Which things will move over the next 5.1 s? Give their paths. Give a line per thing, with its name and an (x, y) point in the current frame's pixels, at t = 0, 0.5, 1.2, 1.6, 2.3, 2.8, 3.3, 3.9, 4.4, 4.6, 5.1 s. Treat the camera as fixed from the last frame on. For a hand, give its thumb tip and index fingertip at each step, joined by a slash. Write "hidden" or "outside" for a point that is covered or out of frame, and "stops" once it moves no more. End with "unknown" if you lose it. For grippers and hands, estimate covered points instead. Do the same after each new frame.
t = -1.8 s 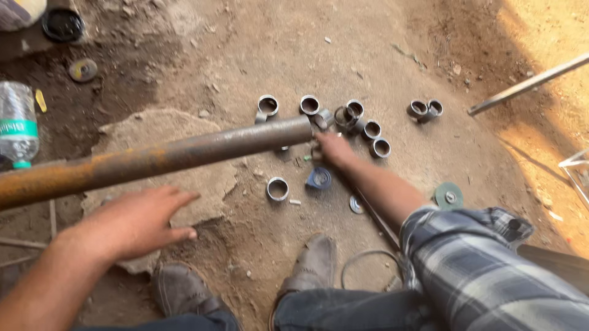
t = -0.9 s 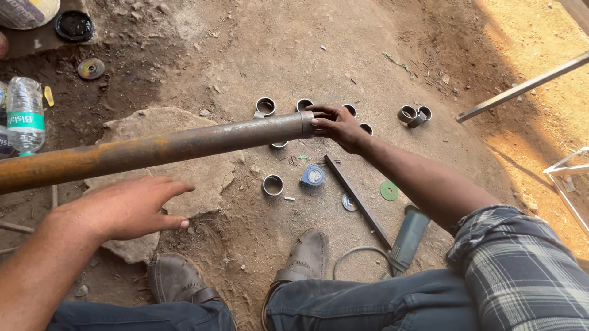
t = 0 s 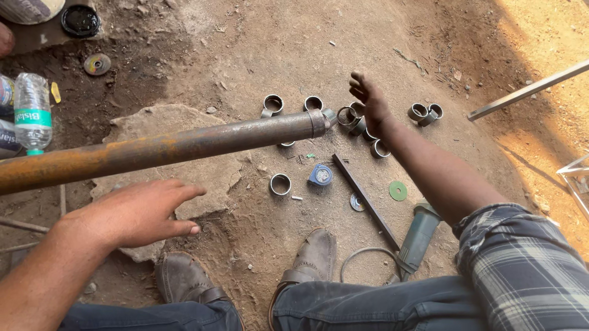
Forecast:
long rusty steel pipe: (161, 149) (161, 149) (161, 149) (161, 149) (161, 149) (161, 149) (161, 149) (176, 125) (189, 118) stops
short steel pipe ring: (317, 122) (317, 122) (317, 122) (317, 122) (317, 122) (317, 122) (317, 122) (301, 110) (301, 105) stops
left hand: (194, 231)/(203, 188) (194, 231)/(202, 191) (206, 232)/(214, 191) (204, 235)/(211, 195) (202, 244)/(206, 204) (185, 249)/(191, 207) (257, 190)/(257, 139) (292, 138)/(283, 103) (298, 136)/(285, 102) (298, 137)/(288, 93) (293, 135)/(282, 99)
right hand: (358, 78)/(349, 75) (340, 88)/(323, 89) (353, 67)/(330, 71) (332, 86)/(311, 89) (359, 71)/(337, 72) (371, 65)/(348, 72) (383, 107)/(387, 94) (382, 117)/(384, 108) (381, 120)/(382, 111) stops

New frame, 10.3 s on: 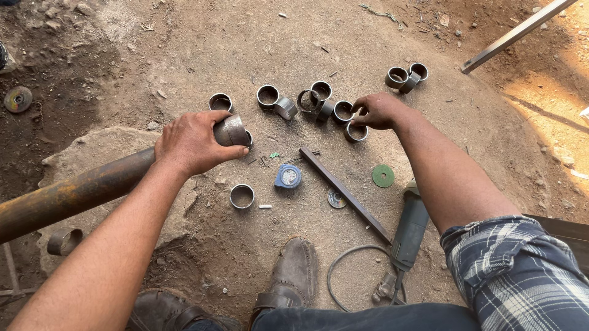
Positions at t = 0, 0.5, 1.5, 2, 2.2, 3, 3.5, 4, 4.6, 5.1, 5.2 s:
long rusty steel pipe: (109, 181) (109, 180) (107, 182) (107, 183) (107, 184) (116, 175) (93, 190) (104, 196) (93, 204) stops
short steel pipe ring: (237, 131) (236, 132) (234, 129) (234, 129) (232, 130) (244, 129) (244, 127) (249, 135) (246, 140) stops
small white chalk piece: (265, 206) (265, 206) (265, 206) (265, 206) (265, 206) (265, 206) (265, 206) hidden hidden hidden (234, 123)
left hand: (246, 159)/(228, 122) (246, 160)/(229, 117) (248, 151)/(228, 118) (248, 152)/(227, 120) (247, 153)/(228, 120) (218, 179)/(195, 116) (131, 182)/(103, 166) (133, 187)/(107, 174) (133, 196)/(110, 173) (137, 193)/(115, 173) (137, 193)/(115, 174)
right hand: (351, 125)/(353, 112) (351, 126)/(353, 112) (351, 126)/(353, 112) (352, 127)/(354, 112) (351, 127)/(353, 112) (353, 124)/(354, 112) (295, 165)/(301, 158) (267, 215)/(272, 209) (277, 225)/(281, 218) (239, 127)/(234, 127) (231, 122)/(225, 121)

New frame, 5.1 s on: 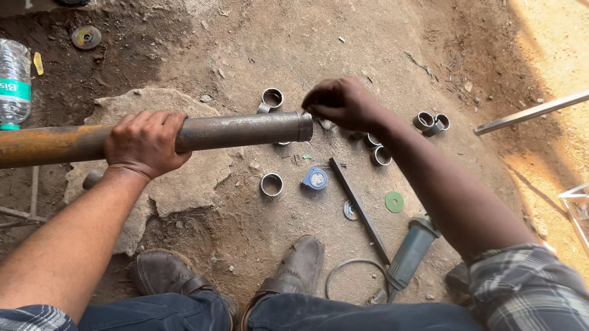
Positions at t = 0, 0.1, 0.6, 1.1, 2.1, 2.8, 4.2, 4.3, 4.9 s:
left hand: (190, 140)/(178, 116) (190, 140)/(179, 116) (190, 140)/(182, 115) (191, 143)/(180, 117) (186, 146)/(181, 125) (183, 149)/(179, 128) (174, 162)/(186, 126) (174, 162)/(186, 126) (196, 160)/(191, 119)
right hand: (311, 109)/(306, 108) (304, 102)/(299, 100) (299, 104)/(294, 103) (292, 105)/(284, 102) stops

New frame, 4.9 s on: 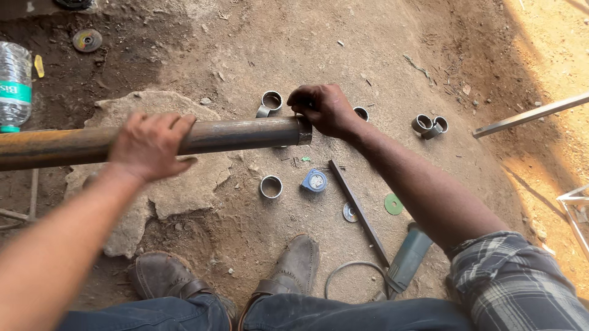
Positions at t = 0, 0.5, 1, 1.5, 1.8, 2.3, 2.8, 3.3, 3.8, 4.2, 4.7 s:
long rusty steel pipe: (153, 142) (151, 138) (152, 139) (153, 137) (152, 139) (151, 135) (168, 123) (164, 118) (162, 119) stops
short steel pipe ring: (305, 131) (303, 129) (303, 129) (302, 128) (301, 129) (300, 128) (297, 117) (289, 115) stops
small white chalk piece: (295, 114) (294, 113) (293, 112) (296, 107) (306, 103) (322, 96) (337, 90) (342, 94) (341, 98) stops
left hand: (196, 161)/(191, 120) (178, 152)/(179, 135) (180, 163)/(187, 133) (180, 162)/(185, 133) (177, 162)/(186, 131) (176, 159)/(182, 131) (296, 151)/(289, 89) (287, 139)/(279, 101) (286, 140)/(279, 99) (286, 142)/(282, 96) (288, 140)/(289, 96)
right hand: (293, 107)/(288, 103) (294, 112)/(289, 108) (294, 105)/(287, 102) (297, 99)/(290, 96) (293, 107)/(286, 101) (313, 86)/(308, 82) (323, 91)/(320, 86) (327, 96)/(325, 92) (327, 100)/(325, 97) stops

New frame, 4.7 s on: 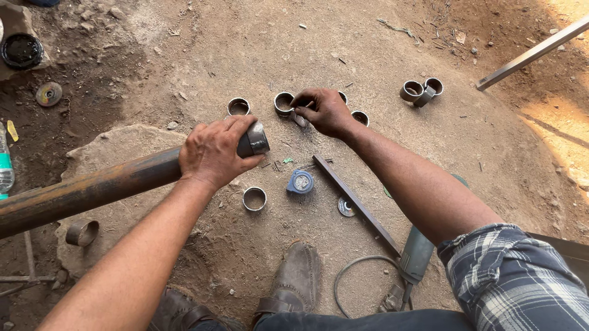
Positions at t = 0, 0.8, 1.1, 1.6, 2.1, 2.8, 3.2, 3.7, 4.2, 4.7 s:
right hand: (296, 112)/(293, 107) (297, 113)/(294, 109) (297, 114)/(294, 110) (297, 115)/(295, 111) (297, 116)/(296, 111) (300, 116)/(298, 112) (300, 116)/(297, 111) (300, 118)/(299, 114) stops

